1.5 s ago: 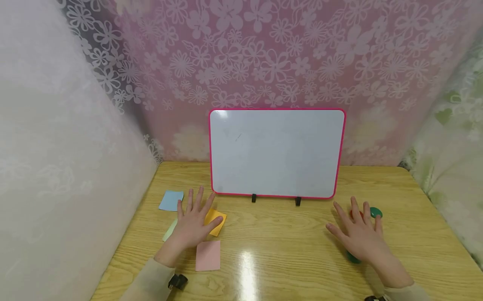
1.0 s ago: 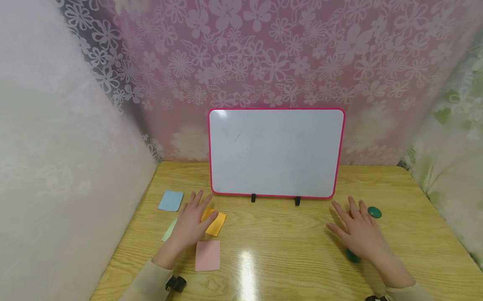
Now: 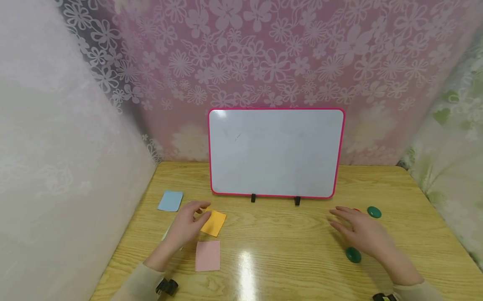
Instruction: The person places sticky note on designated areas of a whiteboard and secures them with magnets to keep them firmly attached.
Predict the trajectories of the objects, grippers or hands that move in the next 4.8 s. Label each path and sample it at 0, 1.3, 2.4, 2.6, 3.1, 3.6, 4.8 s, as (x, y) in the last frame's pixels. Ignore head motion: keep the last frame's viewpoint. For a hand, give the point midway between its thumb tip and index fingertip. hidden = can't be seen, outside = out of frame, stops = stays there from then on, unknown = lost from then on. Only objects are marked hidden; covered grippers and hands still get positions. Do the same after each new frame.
left hand: (217, 208) (211, 234) (209, 243) (209, 245) (207, 246) (206, 247) (205, 239)
right hand: (333, 218) (346, 241) (354, 258) stops

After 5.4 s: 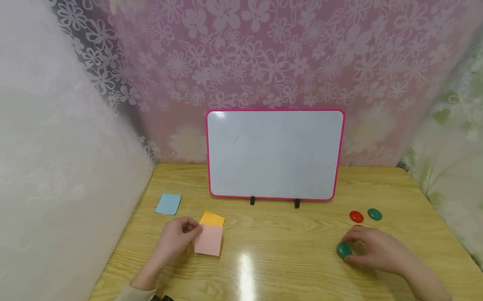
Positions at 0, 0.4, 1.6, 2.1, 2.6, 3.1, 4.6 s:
pink sticky note: (209, 240) (210, 232) (221, 217) (229, 212) (237, 205) (234, 203) (239, 196)
round green magnet: (344, 250) (340, 243) (320, 225) (310, 220) (299, 212) (298, 208) (288, 194)
left hand: (207, 228) (208, 221) (217, 209) (225, 204) (232, 197) (231, 194) (235, 188)
right hand: (346, 252) (342, 245) (323, 228) (314, 221) (305, 213) (302, 211) (292, 197)

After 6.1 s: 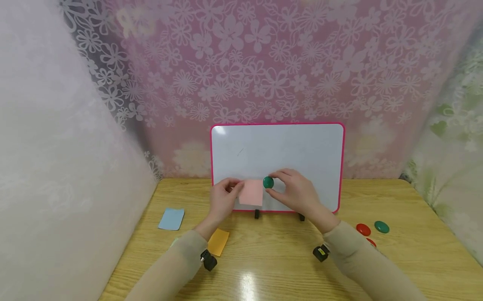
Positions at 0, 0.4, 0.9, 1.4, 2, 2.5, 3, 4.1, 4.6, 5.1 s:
pink sticky note: (251, 192) (250, 186) (249, 179) (245, 171) (242, 161) (239, 154) stops
round green magnet: (269, 182) (266, 176) (260, 169) (254, 161) (249, 150) (244, 143) (243, 140) stops
left hand: (249, 183) (247, 178) (247, 171) (245, 161) (242, 150) (238, 143) stops
right hand: (273, 185) (271, 179) (265, 171) (259, 162) (254, 151) (251, 144) (250, 141) stops

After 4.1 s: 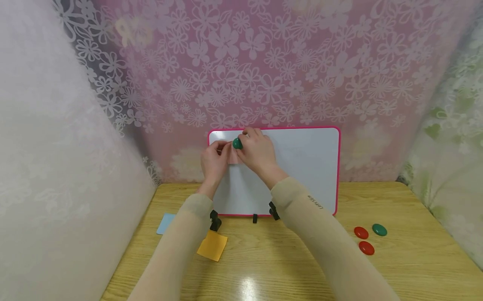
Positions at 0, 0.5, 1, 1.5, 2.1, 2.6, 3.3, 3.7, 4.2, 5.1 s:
left hand: (235, 143) (234, 144) (235, 144) (234, 143) (235, 143) (234, 144) (229, 153) (232, 165) (238, 190) (251, 228)
right hand: (245, 144) (245, 144) (244, 145) (244, 144) (244, 143) (246, 144) (257, 151) (261, 160) (261, 180) (271, 218)

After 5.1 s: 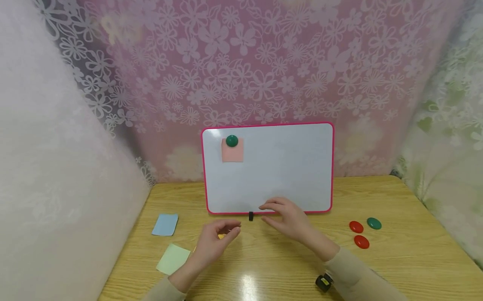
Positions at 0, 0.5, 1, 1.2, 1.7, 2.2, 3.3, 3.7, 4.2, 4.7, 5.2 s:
orange sticky note: (220, 237) (220, 237) (220, 237) (220, 237) (220, 237) (220, 237) (220, 237) (220, 237) (211, 250) stops
left hand: (246, 225) (241, 237) (225, 239) (217, 238) (210, 235) stops
right hand: (266, 215) (281, 223) (297, 227) (303, 229) (321, 230) (342, 229) (362, 241) stops

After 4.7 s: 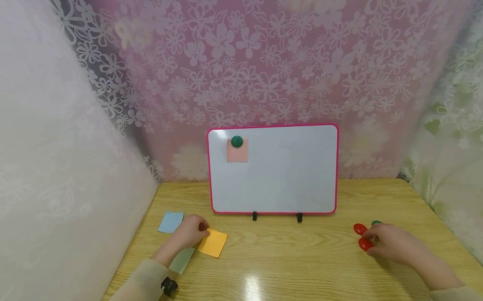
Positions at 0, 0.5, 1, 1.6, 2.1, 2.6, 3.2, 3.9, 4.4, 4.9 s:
orange sticky note: (213, 242) (213, 242) (213, 243) (214, 243) (212, 241) (210, 241) (210, 240) (213, 240) (218, 239) (222, 237)
round red magnet: (365, 244) (365, 244) (365, 244) (365, 244) (365, 244) (365, 246) (365, 245) (362, 245) (353, 241) (344, 237)
right hand: (367, 247) (367, 247) (368, 247) (367, 247) (367, 246) (367, 247) (367, 248) (364, 246) (356, 243) (345, 238)

